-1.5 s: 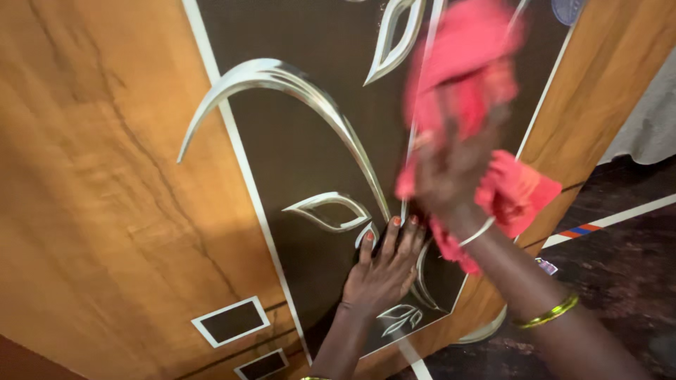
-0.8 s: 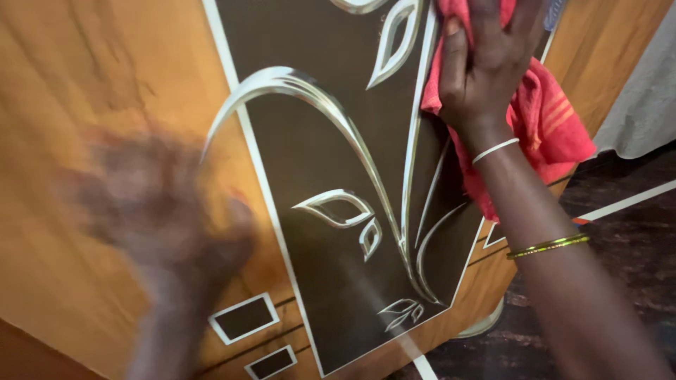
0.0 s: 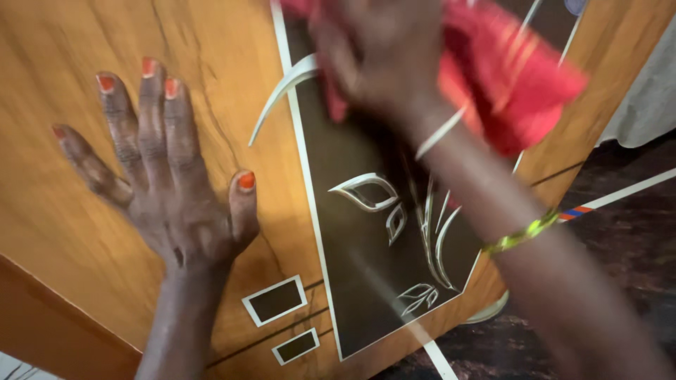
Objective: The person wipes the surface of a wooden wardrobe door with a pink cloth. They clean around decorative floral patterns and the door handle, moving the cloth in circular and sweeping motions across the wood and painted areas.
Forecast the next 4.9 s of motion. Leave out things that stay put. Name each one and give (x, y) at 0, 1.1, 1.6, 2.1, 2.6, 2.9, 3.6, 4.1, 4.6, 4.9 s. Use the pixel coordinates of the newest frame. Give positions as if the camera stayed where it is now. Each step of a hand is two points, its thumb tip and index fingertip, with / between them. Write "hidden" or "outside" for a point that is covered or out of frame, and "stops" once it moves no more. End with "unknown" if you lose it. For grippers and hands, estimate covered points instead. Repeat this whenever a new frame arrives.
pink cloth: (481, 63) (513, 115) (433, 210) (442, 247) (453, 162) (448, 228) (434, 235) (433, 233) (367, 226) (419, 179)
left hand: (237, 158)/(172, 82) (320, 186)/(309, 136) (350, 203)/(351, 163) (348, 206)/(349, 166) (349, 208)/(349, 168) (349, 209)/(348, 167) (347, 209)/(346, 169) (346, 210)/(343, 170) (321, 226)/(309, 201) (333, 236)/(314, 211)
right hand: (319, 79)/(307, 36) (437, 93)/(441, 55) (427, 231)/(420, 212) (438, 263)/(429, 241) (446, 192)/(432, 165) (444, 247)/(428, 220) (431, 253)/(417, 226) (430, 248)/(416, 226) (372, 255)/(358, 235) (391, 198)/(391, 176)

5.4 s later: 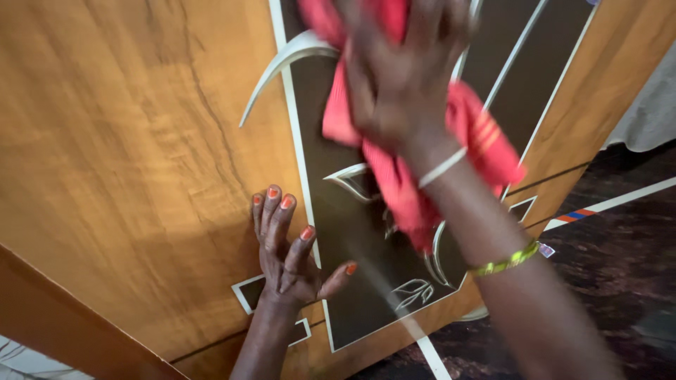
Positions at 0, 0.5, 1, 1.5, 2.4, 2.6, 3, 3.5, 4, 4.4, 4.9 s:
pink cloth: (396, 121) (342, 225) (356, 146) (452, 135) (408, 243) (437, 95) (348, 110) (469, 250) (499, 116) (594, 132) (522, 172)
left hand: (354, 261)/(309, 228) (348, 283)/(279, 235) (345, 236)/(312, 207) (349, 204)/(290, 159) (336, 226)/(304, 200) (343, 226)/(310, 200) (356, 238)/(319, 206) (407, 236)/(427, 205) (426, 243)/(432, 213) (471, 233)/(493, 199) (471, 241)/(494, 207)
right hand: (353, 70)/(347, 38) (341, 259)/(315, 244) (356, 190)/(340, 167) (427, 144)/(439, 111) (381, 258)/(354, 252) (414, 121)/(410, 89) (333, 141)/(328, 105) (473, 232)/(495, 215) (454, 121)/(467, 84) (588, 118)/(615, 94) (505, 178)/(532, 162)

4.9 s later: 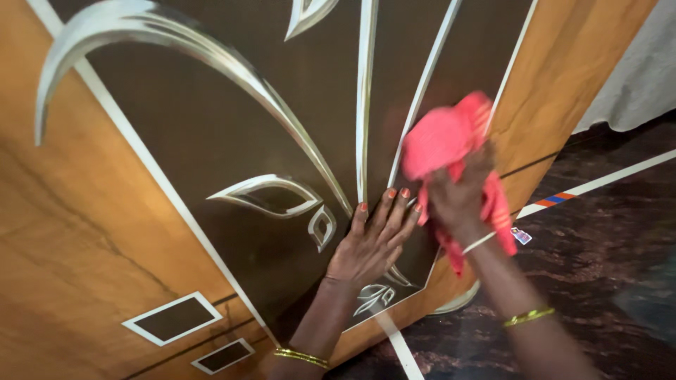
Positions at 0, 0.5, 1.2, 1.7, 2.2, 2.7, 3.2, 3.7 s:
pink cloth: (456, 158) (449, 205) (475, 151) (431, 171) (415, 241) (451, 185) (477, 213) (472, 172)
left hand: (401, 241)/(418, 205) (395, 233)/(410, 198) (397, 244)/(412, 214) (399, 262)/(408, 233) (399, 240)/(410, 208) (394, 228)/(407, 195) (390, 229)/(411, 197) (391, 232)/(412, 199)
right hand: (439, 166)/(465, 147) (450, 205)/(443, 187) (452, 172)/(450, 155) (419, 187)/(420, 174) (399, 244)/(406, 228) (441, 191)/(453, 170) (480, 204)/(495, 182) (452, 188)/(450, 168)

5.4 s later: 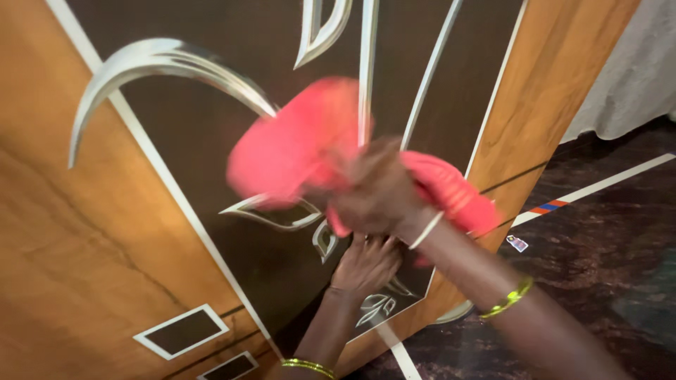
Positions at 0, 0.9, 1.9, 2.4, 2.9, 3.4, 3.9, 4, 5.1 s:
pink cloth: (338, 153) (400, 143) (387, 120) (224, 241) (274, 158) (270, 291) (342, 246) (397, 177) (348, 135)
left hand: (398, 257)/(399, 233) (195, 215)/(146, 165) (198, 234)/(128, 196) (123, 290)/(57, 257) (132, 234)/(100, 193) (171, 226)/(131, 180) (245, 282)/(232, 238) (251, 277)/(236, 236) (267, 305)/(218, 269)
right hand: (339, 175)/(351, 143) (374, 154)/(387, 124) outside (211, 279)/(166, 267) (274, 206)/(252, 186) (253, 304)/(221, 303) (337, 261)/(322, 249) (379, 193)/(381, 171) (322, 134)/(327, 85)

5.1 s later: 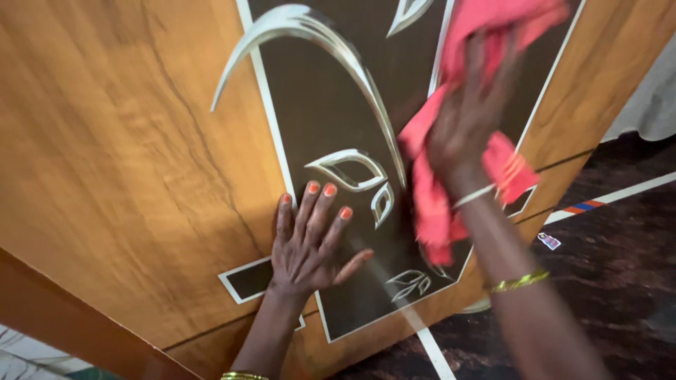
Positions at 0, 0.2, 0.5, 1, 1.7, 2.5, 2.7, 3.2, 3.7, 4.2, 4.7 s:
pink cloth: (475, 95) (370, 212) (415, 166) (302, 98) (557, 149) (511, 205) (453, 230) (470, 230) (421, 267) (438, 258) (388, 300)
left hand: (370, 252)/(346, 208) (366, 256)/(340, 213) (367, 238)/(346, 200) (355, 226)/(297, 190) (437, 216)/(445, 177) (449, 219)/(451, 176) (446, 217)/(447, 176) (422, 207)/(449, 175) (357, 301)/(348, 272) (352, 312)/(340, 278) (355, 307)/(341, 274)
right hand: (446, 95)/(465, 47) (352, 230)/(341, 209) (391, 184)/(391, 164) (298, 144)/(270, 99) (575, 122)/(602, 100) (521, 189)/(541, 174) (447, 228)/(475, 214) (467, 224)/(492, 211) (408, 260)/(425, 246) (424, 266)/(441, 248) (369, 313)/(378, 294)

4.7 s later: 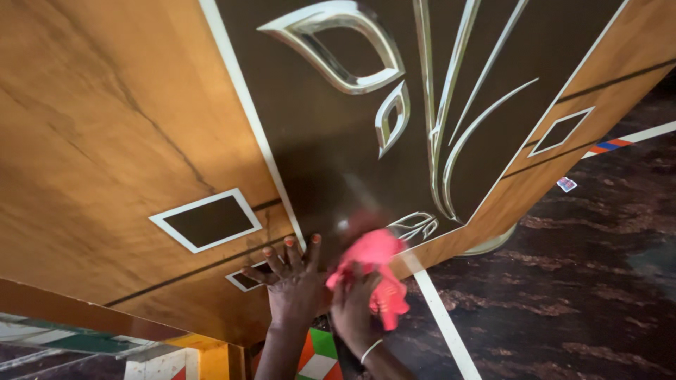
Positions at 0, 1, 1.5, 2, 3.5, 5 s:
pink cloth: (372, 266) (352, 271) (445, 217) (430, 204) (402, 136) outside
left hand: (331, 271)/(316, 234) (315, 289)/(310, 248) (299, 283)/(273, 244) (303, 283)/(282, 247) (310, 170)/(265, 88) (258, 159)/(201, 87)
right hand: (348, 278)/(361, 258) (346, 286)/(342, 278) (401, 237)/(430, 210) (405, 222)/(401, 212) (352, 197)/(362, 139) outside

